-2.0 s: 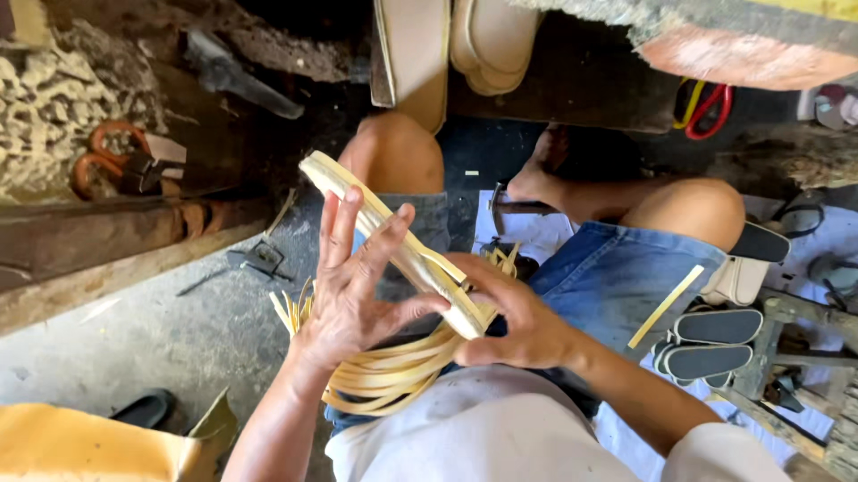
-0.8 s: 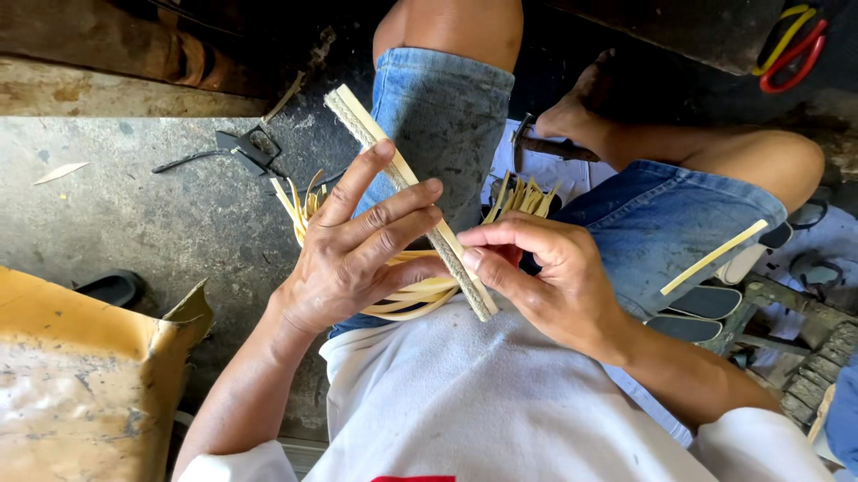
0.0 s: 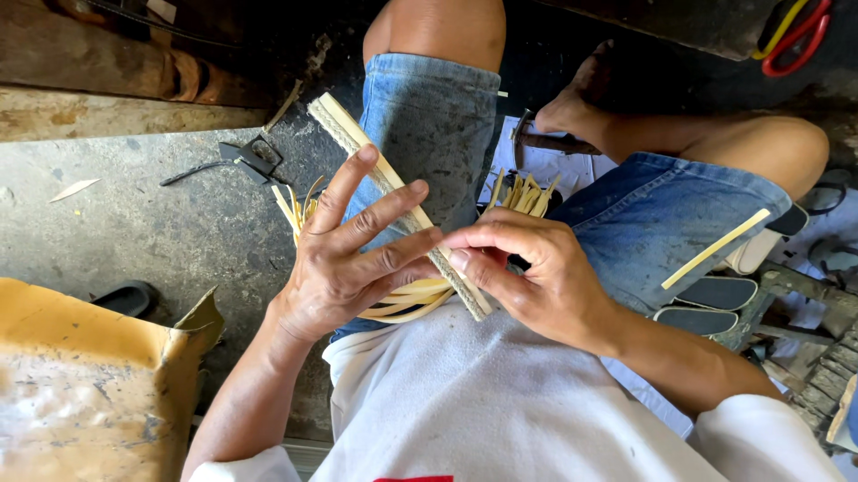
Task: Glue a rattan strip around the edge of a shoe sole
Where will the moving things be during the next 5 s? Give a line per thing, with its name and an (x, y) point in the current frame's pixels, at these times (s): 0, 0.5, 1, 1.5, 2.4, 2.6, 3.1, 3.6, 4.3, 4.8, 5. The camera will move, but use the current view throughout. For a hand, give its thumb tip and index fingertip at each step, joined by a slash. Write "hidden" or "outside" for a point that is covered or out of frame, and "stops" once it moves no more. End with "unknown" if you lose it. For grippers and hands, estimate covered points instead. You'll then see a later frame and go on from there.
tan shoe sole with rattan edge strip: (399, 208) (397, 202) (398, 201) (399, 202) (400, 200) (400, 200) (399, 199) (398, 198) (384, 195) (392, 212) (395, 218)
left hand: (434, 267)/(433, 230) (430, 267)/(432, 230) (430, 265)/(432, 229) (435, 261)/(433, 228) (438, 260)/(435, 228) (440, 261)/(435, 229) (439, 262)/(436, 229) (437, 259)/(434, 227) (429, 261)/(421, 225) (443, 246)/(421, 228) (426, 236)/(421, 234)
right hand: (455, 254)/(442, 242) (456, 250)/(438, 238) (455, 247)/(439, 239) (460, 248)/(447, 235) (469, 257)/(459, 238) (470, 257)/(461, 240) (470, 256)/(462, 243) (468, 257)/(464, 245) (476, 283)/(483, 231) (468, 276)/(478, 231) (474, 261)/(481, 222)

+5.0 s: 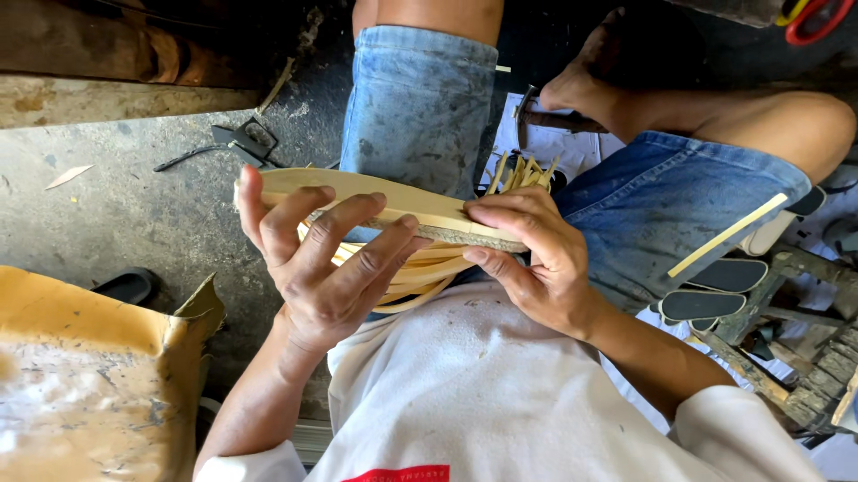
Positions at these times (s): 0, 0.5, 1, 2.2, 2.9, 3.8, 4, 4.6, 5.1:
tan shoe sole with rattan edge strip: (382, 209) (386, 208) (379, 206) (366, 202) (357, 201) (350, 204) (358, 211) (359, 210) (418, 162)
left hand: (415, 228)/(409, 227) (425, 230)/(419, 235) (430, 225)/(413, 228) (396, 231)/(413, 216) (403, 219)/(423, 208) (375, 219)/(413, 206) (390, 230)/(366, 202) (359, 233)/(394, 212) (440, 200)/(466, 171)
right hand: (467, 253)/(474, 212) (456, 260)/(463, 204) (442, 260)/(437, 220) (433, 243)/(438, 184) (425, 236)/(431, 187) (436, 213)/(437, 197) (449, 224)/(448, 166) (424, 237)/(427, 173) (544, 179)/(517, 163)

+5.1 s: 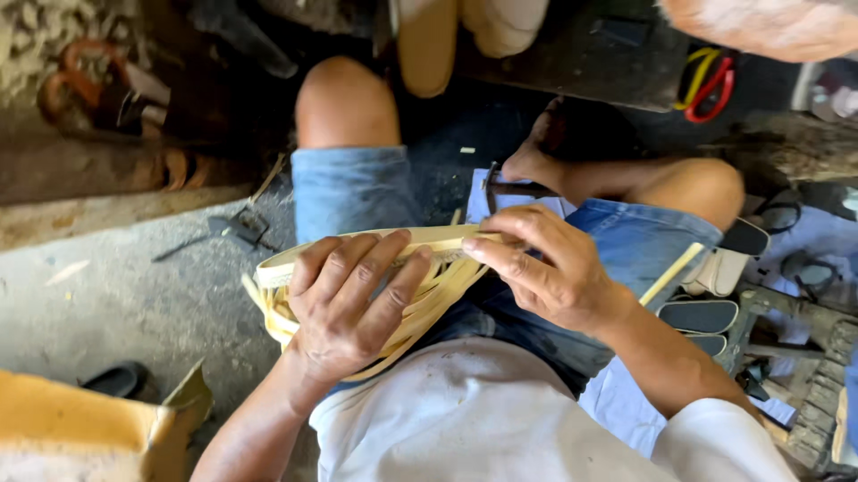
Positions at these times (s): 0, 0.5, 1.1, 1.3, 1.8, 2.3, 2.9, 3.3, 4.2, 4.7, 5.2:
tan shoe sole with rattan edge strip: (389, 249) (538, 231) (543, 229) (541, 230) (741, 296) (537, 250) (528, 253) (516, 261) (536, 283) (502, 296) (507, 285)
left hand: (407, 279)/(426, 254) (545, 243)/(581, 235) (589, 248)/(599, 237) (589, 249)/(596, 237) (704, 334)/(725, 256) (508, 260)/(513, 230) (489, 262)/(486, 247) (545, 275)/(540, 250) (605, 357)/(589, 287) (535, 371)/(525, 301) (508, 314)/(503, 260)
right hand: (492, 253)/(468, 243) (628, 246)/(613, 239) (622, 243)/(605, 242) (609, 252)/(616, 242) (723, 339)/(767, 309) (600, 268)/(572, 254) (526, 270)/(499, 250) (580, 286)/(556, 266) (613, 334)/(598, 320) (571, 336)/(572, 329) (563, 316)/(540, 293)

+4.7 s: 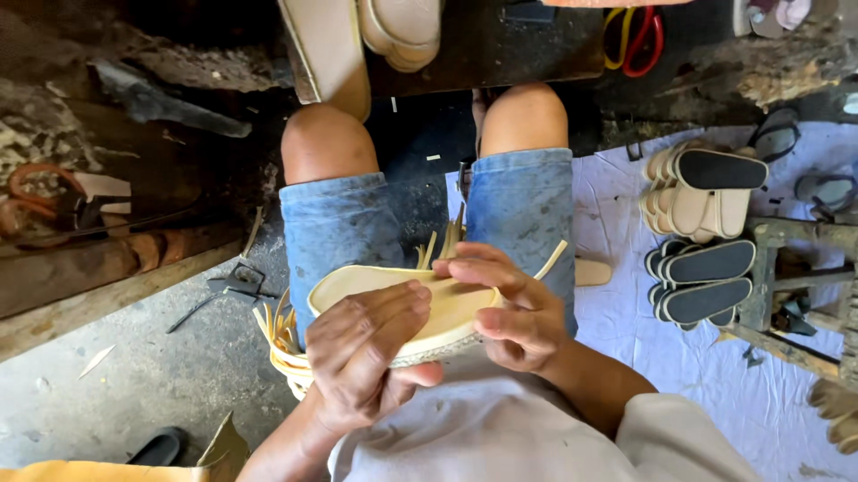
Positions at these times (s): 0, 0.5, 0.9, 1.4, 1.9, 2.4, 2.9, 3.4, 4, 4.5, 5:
tan shoe sole with rattan edge strip: (405, 311) (420, 297) (409, 309) (427, 293) (446, 274) (445, 280) (444, 284) (447, 288) (442, 285) (369, 276) (338, 286)
left hand: (434, 380)/(427, 311) (436, 322)/(416, 273) (407, 330)/(402, 289) (390, 318)/(377, 299) (422, 291)/(407, 255) (472, 284)/(469, 257) (468, 286)/(487, 274) (491, 290)/(504, 282) (478, 295)/(499, 284) (406, 297)/(391, 307) (362, 312)/(390, 290)
right hand: (492, 332)/(481, 327) (472, 316)/(442, 299) (445, 317)/(425, 313) (492, 293)/(494, 274) (493, 273)/(496, 252) (493, 281)/(496, 258) (495, 284)/(497, 263) (498, 293)/(508, 259) (509, 287)/(502, 283) (450, 284)/(456, 235) (413, 283)/(406, 258)

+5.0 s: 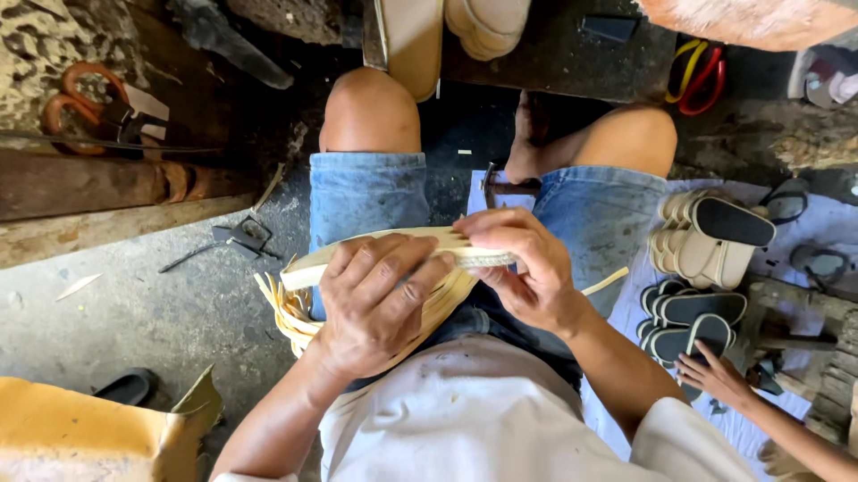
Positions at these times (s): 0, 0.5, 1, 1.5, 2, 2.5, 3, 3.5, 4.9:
tan shoe sole with rattan edge strip: (399, 256) (422, 257) (402, 261) (344, 274) (517, 273) (435, 250) (465, 251) (492, 260) (469, 244)
left hand: (421, 287)/(454, 270) (428, 274)/(397, 246) (450, 275)/(461, 278) (295, 288)/(355, 211) (493, 285)/(461, 208) (524, 287)/(516, 243) (376, 261)/(378, 238) (456, 292)/(464, 260) (542, 248)/(548, 239)
right hand: (474, 269)/(474, 243) (482, 292)/(494, 255) (480, 285)/(493, 262) (439, 374)/(421, 324) (547, 313)/(541, 243) (542, 277)/(524, 255) (531, 275)/(538, 225) (536, 286)/(532, 244) (550, 260)/(557, 243)

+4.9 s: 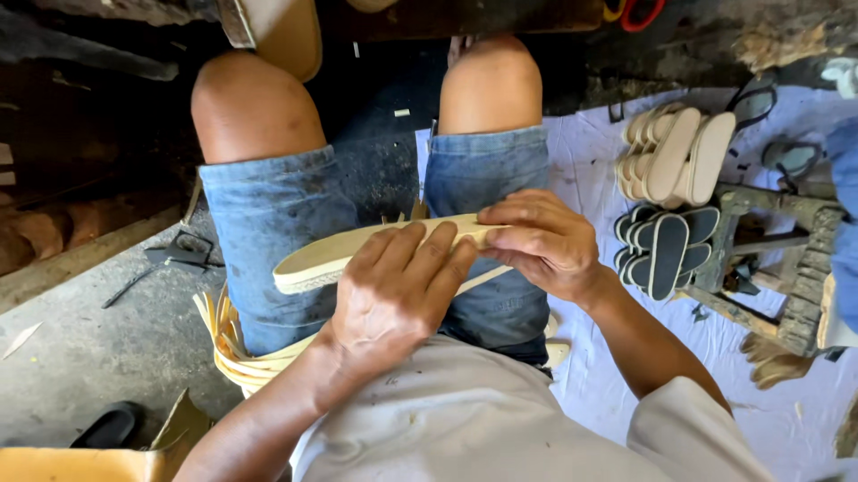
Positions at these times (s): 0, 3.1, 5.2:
tan shoe sole with rattan edge strip: (389, 249) (587, 267) (587, 267)
right hand: (482, 252)/(485, 234) (539, 252)/(558, 243) (511, 303)/(545, 320)

